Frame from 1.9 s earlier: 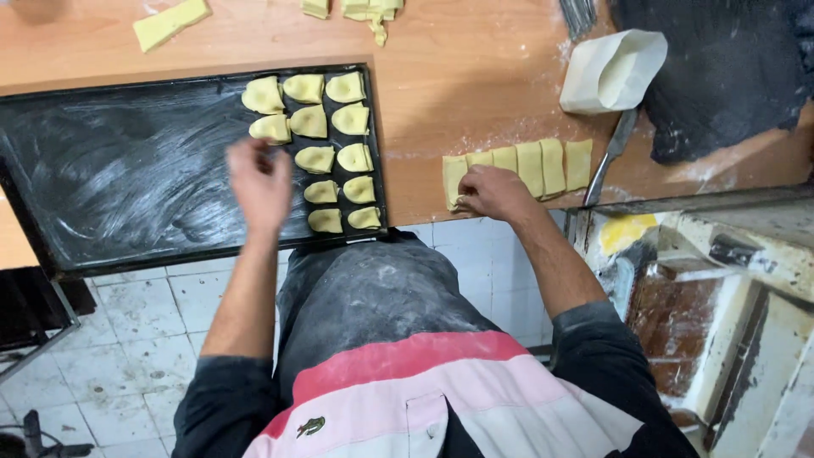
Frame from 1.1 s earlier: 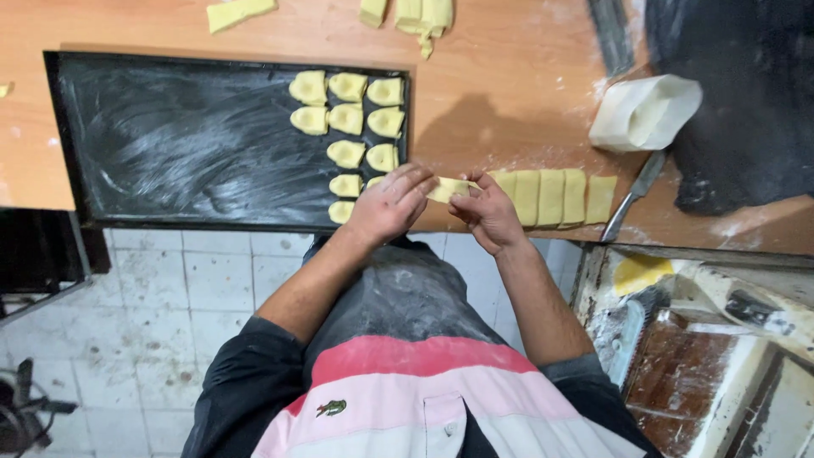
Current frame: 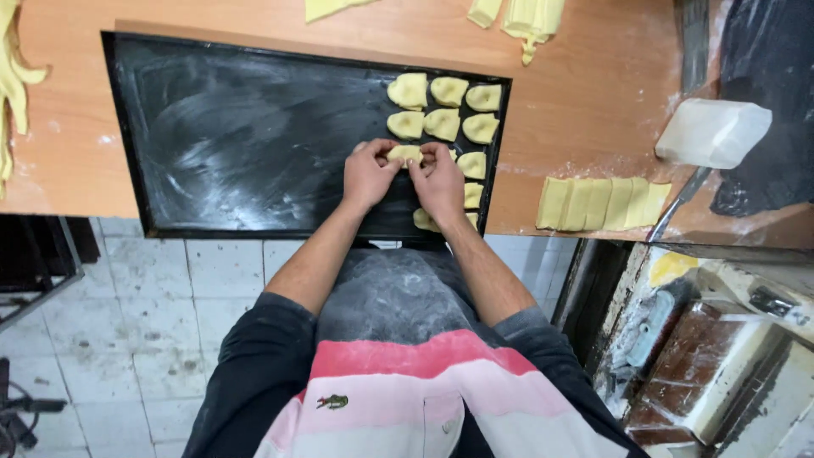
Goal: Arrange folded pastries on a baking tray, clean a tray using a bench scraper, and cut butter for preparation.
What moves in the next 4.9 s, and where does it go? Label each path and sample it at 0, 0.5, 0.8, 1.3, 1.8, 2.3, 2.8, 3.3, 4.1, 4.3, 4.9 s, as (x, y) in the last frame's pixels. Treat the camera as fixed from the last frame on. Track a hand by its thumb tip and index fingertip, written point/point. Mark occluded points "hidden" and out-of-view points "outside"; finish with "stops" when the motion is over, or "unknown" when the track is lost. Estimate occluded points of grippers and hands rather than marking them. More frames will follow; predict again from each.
piece of pastry dough: (552, 204) (549, 189) (539, 189) (572, 168) (543, 208) (463, 196) (399, 184) stops
piece of pastry dough: (576, 204) (576, 204) (576, 204) (576, 204) (576, 204) (576, 204) (576, 204) (560, 196) (542, 203) (550, 212) (472, 246)
left hand: (400, 163)/(394, 148) (410, 152)/(398, 140) (402, 152)/(376, 132) (510, 217)/(504, 193) (544, 234)/(574, 220) (459, 204)/(465, 211) (398, 190)/(393, 176) (412, 181)/(383, 162) (555, 250)/(558, 202) (550, 245)/(560, 191) (466, 264)/(467, 249)
right hand: (410, 161)/(425, 149) (548, 217)/(555, 211) (552, 232)/(560, 219) (625, 168)/(606, 165) (580, 220)/(577, 196) (481, 230)/(487, 207) (412, 197)/(424, 177) (550, 232)/(559, 219) (559, 217)/(567, 189) (581, 217)/(570, 201) (479, 261)/(476, 240)

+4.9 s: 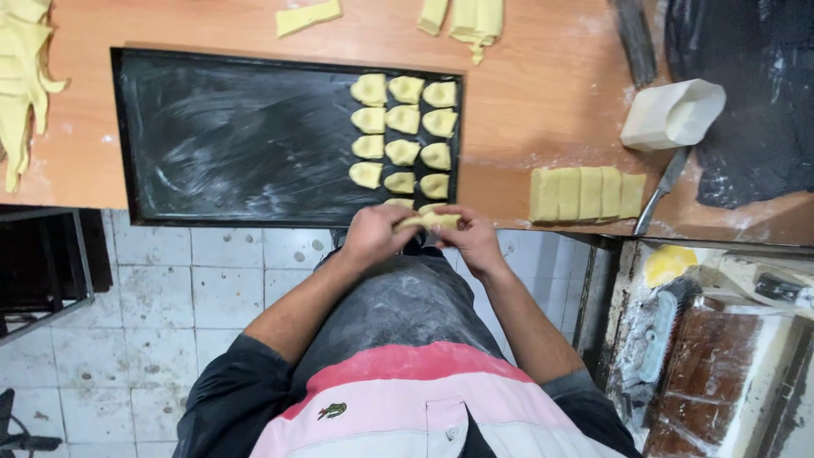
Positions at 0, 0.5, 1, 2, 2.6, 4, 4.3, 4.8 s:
black baking tray with pastries: (290, 142) (290, 142) (290, 142) (297, 134) (311, 200) outside outside outside
piece of pastry dough: (368, 146) (368, 146) (368, 146) (368, 147) (374, 229) outside outside outside
piece of pastry dough: (365, 174) (365, 174) (365, 174) (364, 174) (366, 251) outside outside outside
piece of pastry dough: (430, 221) (342, 206) (359, 203) (361, 206) (357, 279) outside outside outside
left hand: (416, 227)/(416, 214) (335, 203)/(350, 209) (350, 204)/(349, 191) (306, 221)/(302, 222) (208, 257)/(233, 251) outside outside outside
right hand: (434, 231)/(431, 212) (329, 224)/(322, 202) (361, 209)/(375, 194) (446, 216)/(450, 205) (445, 253)/(444, 260) outside outside outside

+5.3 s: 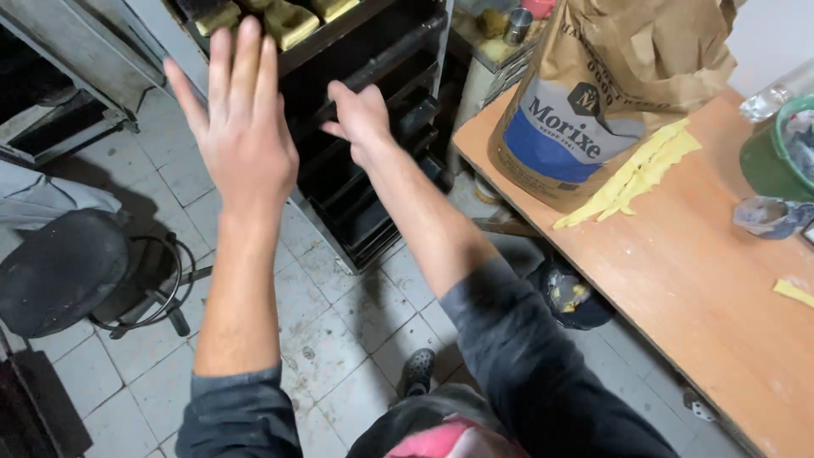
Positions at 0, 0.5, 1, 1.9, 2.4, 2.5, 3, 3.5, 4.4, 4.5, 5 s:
empty black baking tray: (362, 74) (467, 195) (674, 413) outside outside outside (772, 392) (764, 380) (774, 372) (772, 370) (791, 369)
metal bench scraper: hidden hidden hidden outside outside outside (635, 374) (630, 433) (658, 365) (648, 405) (684, 365)
left hand: (277, 94)/(266, 41) (342, 263)/(376, 239) (575, 351)/(577, 356) (649, 402)/(615, 391) (654, 335)/(626, 315) (680, 324)/(652, 309) (674, 280)/(675, 255) (674, 290)/(669, 264) (682, 279)/(676, 254) (686, 279)/(679, 255) (691, 285)/(672, 270)
right hand: (332, 87)/(332, 88) (632, 358)/(606, 349) outside outside outside outside (647, 382)/(632, 381) (648, 454)/(637, 452) (643, 375)/(658, 351) (636, 412)/(649, 395) (684, 392)/(696, 375)

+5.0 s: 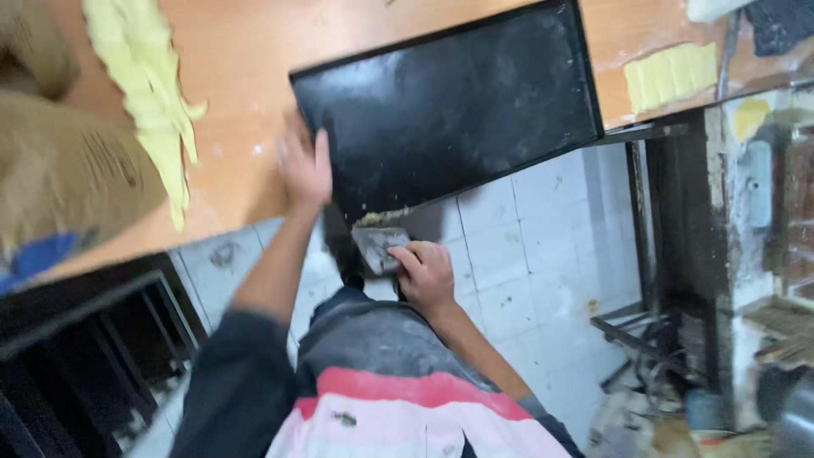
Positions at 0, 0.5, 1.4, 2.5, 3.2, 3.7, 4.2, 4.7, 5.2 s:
empty black baking tray: (448, 112) (463, 115) (452, 91) (450, 89) (439, 86) (413, 99) (407, 100) (417, 95) (433, 93)
metal bench scraper: (382, 249) (436, 204) (491, 125) (482, 61) (339, 75) (358, 140) (354, 178) (366, 75) (554, 74)
left hand: (322, 136)/(299, 133) (428, 209)/(426, 198) (337, 113)/(302, 90) (332, 118)/(296, 95) (316, 121)/(288, 101) (296, 130)/(280, 110) (283, 136)/(276, 115) (295, 132)/(291, 115) (298, 123)/(292, 106)
right hand: (403, 267)/(393, 251) (459, 196)/(466, 172) (506, 137)/(502, 130) (496, 66)/(490, 65) (354, 80)/(354, 74) (379, 142)/(374, 136) (372, 172)/(364, 168) (374, 89)/(381, 68) (549, 70)/(569, 57)

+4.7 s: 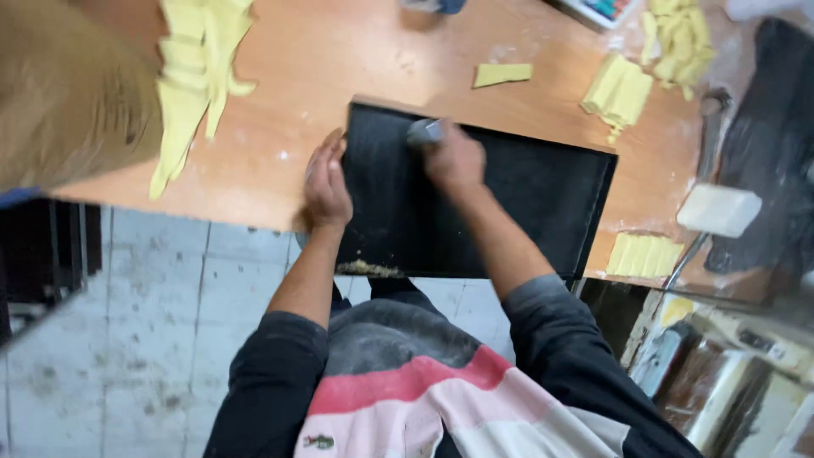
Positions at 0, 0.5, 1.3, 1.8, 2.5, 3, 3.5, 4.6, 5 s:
empty black baking tray: (471, 197) (460, 203) (451, 197) (436, 190) (449, 194) (465, 196) (472, 195) (468, 198) (466, 192)
metal bench scraper: (425, 134) (573, 213) (592, 217) (605, 218) (583, 249) (461, 239) (385, 235) (405, 234) (357, 229)
clump of dough scrapings: (366, 268) (366, 268) (366, 268) (366, 268) (366, 268) (366, 268) (366, 268) (366, 268) (335, 245)
left hand: (333, 159)/(337, 139) (343, 156)/(344, 134) (359, 153)/(352, 125) (360, 155)/(347, 128) (355, 153)/(345, 128) (346, 155)/(340, 130) (340, 149)/(332, 131) (340, 150)/(336, 130) (339, 149)/(334, 138)
right hand: (426, 150)/(441, 135) (572, 209)/(591, 207) (595, 211)/(615, 205) (600, 227)/(604, 220) (582, 251)/(594, 249) (461, 242)/(469, 241) (382, 235)/(397, 224) (405, 235)/(418, 232) (360, 233)/(370, 226)

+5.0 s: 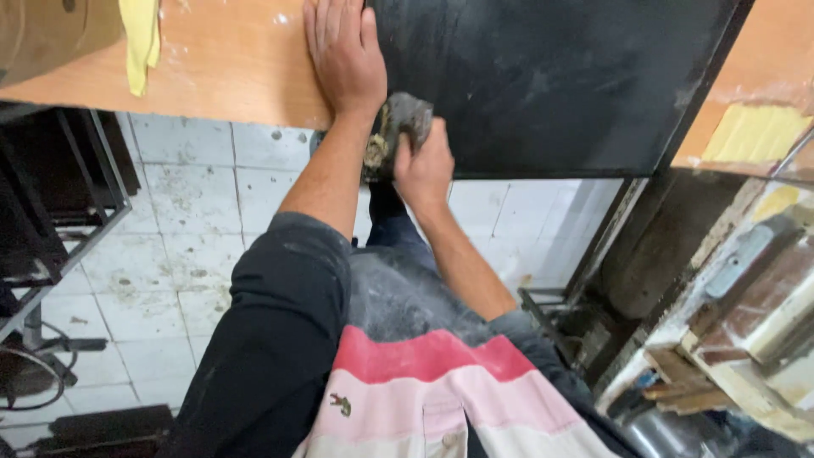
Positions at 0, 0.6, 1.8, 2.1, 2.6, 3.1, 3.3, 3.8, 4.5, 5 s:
empty black baking tray: (534, 74) (532, 98) (511, 57) stops
metal bench scraper: (402, 130) (443, 181) (508, 261) (538, 264) (515, 297) (462, 314) (460, 320) (466, 323) (497, 327) (606, 330)
clump of dough scrapings: (375, 151) (396, 194) (445, 226) (464, 222) (457, 245) (438, 247) (435, 235) (343, 189) hidden hidden
left hand: (373, 15)/outside (370, 22)/outside (377, 22)/outside (475, 263)/(477, 229) (489, 301)/(496, 271) (465, 302)/(471, 265) (465, 286)/(469, 255) (364, 198)/(363, 207) (365, 259)/(371, 243) unknown
right hand: (406, 134)/(418, 124) (435, 182)/(440, 160) (500, 257)/(495, 246) (527, 257)/(523, 244) (505, 288)/(505, 273) (460, 305)/(462, 286) (459, 312)/(462, 293) (467, 322)/(469, 307) (496, 329)/(494, 319) (601, 339)/(597, 331)

